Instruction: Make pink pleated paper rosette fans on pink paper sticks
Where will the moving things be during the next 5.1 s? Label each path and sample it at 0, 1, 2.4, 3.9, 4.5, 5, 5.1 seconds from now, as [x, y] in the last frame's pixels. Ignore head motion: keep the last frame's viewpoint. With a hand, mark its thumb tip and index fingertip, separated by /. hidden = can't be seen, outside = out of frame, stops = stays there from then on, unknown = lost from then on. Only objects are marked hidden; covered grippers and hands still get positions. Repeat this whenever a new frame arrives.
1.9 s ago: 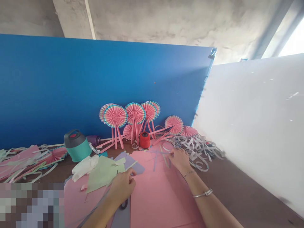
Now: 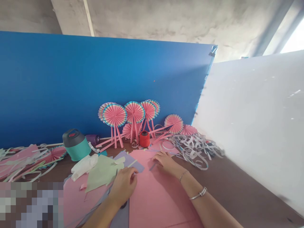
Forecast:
lavender paper strip: [154, 166] [153, 167] [141, 174] stops
left hand: [133, 176]/[137, 176] [133, 176]/[138, 175] [129, 172]/[129, 176] [129, 174]/[130, 178] [129, 174]/[130, 178] [124, 169]/[129, 167] [132, 173]/[139, 172]
right hand: [157, 164]/[154, 163] [155, 167]/[155, 166] [153, 171]/[149, 172] [154, 172]/[150, 172] stops

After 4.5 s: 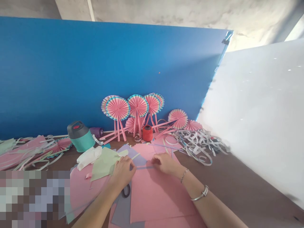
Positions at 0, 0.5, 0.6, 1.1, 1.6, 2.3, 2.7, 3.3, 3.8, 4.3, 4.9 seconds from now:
lavender paper strip: [144, 167] [144, 167] [145, 167] [148, 168] [150, 167] [152, 167] stops
left hand: [132, 167]/[133, 170] [127, 162]/[132, 160] [135, 165]/[141, 165] [146, 176]/[150, 174] [145, 177]/[150, 174] [143, 179]/[153, 175] stops
right hand: [156, 166]/[153, 165] [157, 165]/[153, 166] [158, 165]/[153, 166] [157, 165]/[153, 164] [158, 163]/[156, 162] [167, 165]/[161, 163] [169, 165]/[163, 164] [169, 166]/[163, 164] [170, 167]/[163, 164] [169, 166]/[163, 163] [169, 166]/[164, 161]

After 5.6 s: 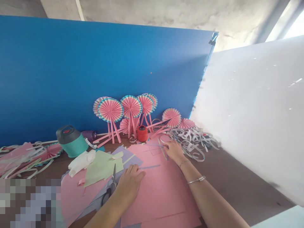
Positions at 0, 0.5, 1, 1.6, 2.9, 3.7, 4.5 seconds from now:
lavender paper strip: [147, 167] [146, 168] [144, 167] [136, 169] stops
lavender paper strip: [167, 155] [167, 155] [160, 152] [159, 160] [162, 159] [161, 163] [160, 163]
left hand: [134, 180]/[144, 176] [133, 180]/[143, 177] [135, 184]/[140, 181] [147, 190]/[155, 177] [148, 185]/[157, 177] [152, 182]/[159, 175] [152, 181]/[158, 173]
right hand: [166, 147]/[164, 147] [166, 148]/[162, 148] [162, 151]/[160, 153] [166, 158]/[169, 159] [165, 158]/[168, 159] [165, 161]/[166, 163] [164, 161]/[166, 163]

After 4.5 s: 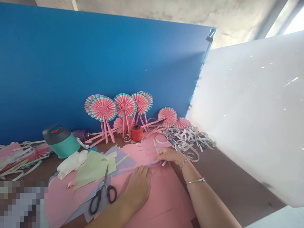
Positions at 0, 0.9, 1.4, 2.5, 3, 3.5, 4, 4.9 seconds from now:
pink paper sheet: [141, 193] [141, 193] [141, 193] [141, 193] [143, 194] [143, 193] [146, 188] [143, 189]
lavender paper strip: [129, 170] [129, 170] [129, 170] [128, 170] [128, 171] [128, 171] [136, 163] [118, 173]
left hand: [145, 182]/[152, 173] [146, 178]/[151, 171] [146, 178]/[151, 171] [146, 179]/[151, 166] [144, 180]/[151, 166] [145, 179]/[151, 166] [137, 164]/[139, 152] [144, 162]/[147, 166]
right hand: [159, 161]/[160, 163] [159, 162]/[163, 161] [162, 163]/[164, 163] [159, 162]/[162, 161] [153, 163]/[155, 164] [157, 163]/[157, 163] [156, 158]/[157, 159] [155, 157]/[158, 160]

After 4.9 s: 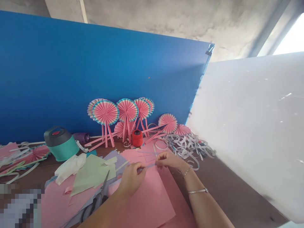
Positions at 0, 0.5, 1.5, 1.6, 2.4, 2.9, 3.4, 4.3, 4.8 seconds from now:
pink paper sheet: [142, 198] [142, 197] [142, 203] [142, 203] [146, 204] stops
lavender paper strip: [117, 179] [117, 179] [121, 183] [121, 183] [128, 181] [129, 179] stops
lavender paper strip: [151, 166] [150, 164] [154, 173] stops
pale green paper strip: [155, 151] [155, 151] [155, 151] [155, 151] [152, 152] [146, 147] [136, 165] [136, 194] [131, 173]
left hand: [144, 169]/[147, 173] [144, 168]/[146, 173] [144, 178]/[149, 182] [144, 179]/[150, 184] [155, 192]/[158, 188] [137, 155]/[140, 158] [130, 163]/[128, 169] [132, 182]/[132, 190] [126, 168]/[127, 176]
right hand: [155, 164]/[158, 167] [154, 163]/[157, 166] [159, 157]/[159, 160] [158, 157]/[159, 159] [159, 155]/[157, 155] [157, 150]/[155, 148] [147, 164]/[145, 162] [155, 149]/[154, 155] [144, 173]/[145, 176]

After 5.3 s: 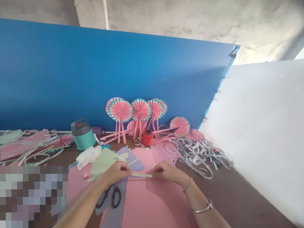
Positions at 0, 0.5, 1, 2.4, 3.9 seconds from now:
pale green paper strip: [142, 175] [141, 179] [141, 178] [141, 178] [147, 177]
left hand: [132, 173]/[129, 177] [126, 177]/[123, 180] [125, 177]/[125, 180] [124, 177]/[127, 180] [140, 189]/[147, 186]
right hand: [154, 176]/[152, 181] [154, 178]/[153, 177] [155, 178]/[153, 177] [156, 179]/[154, 177] [159, 178]/[156, 176]

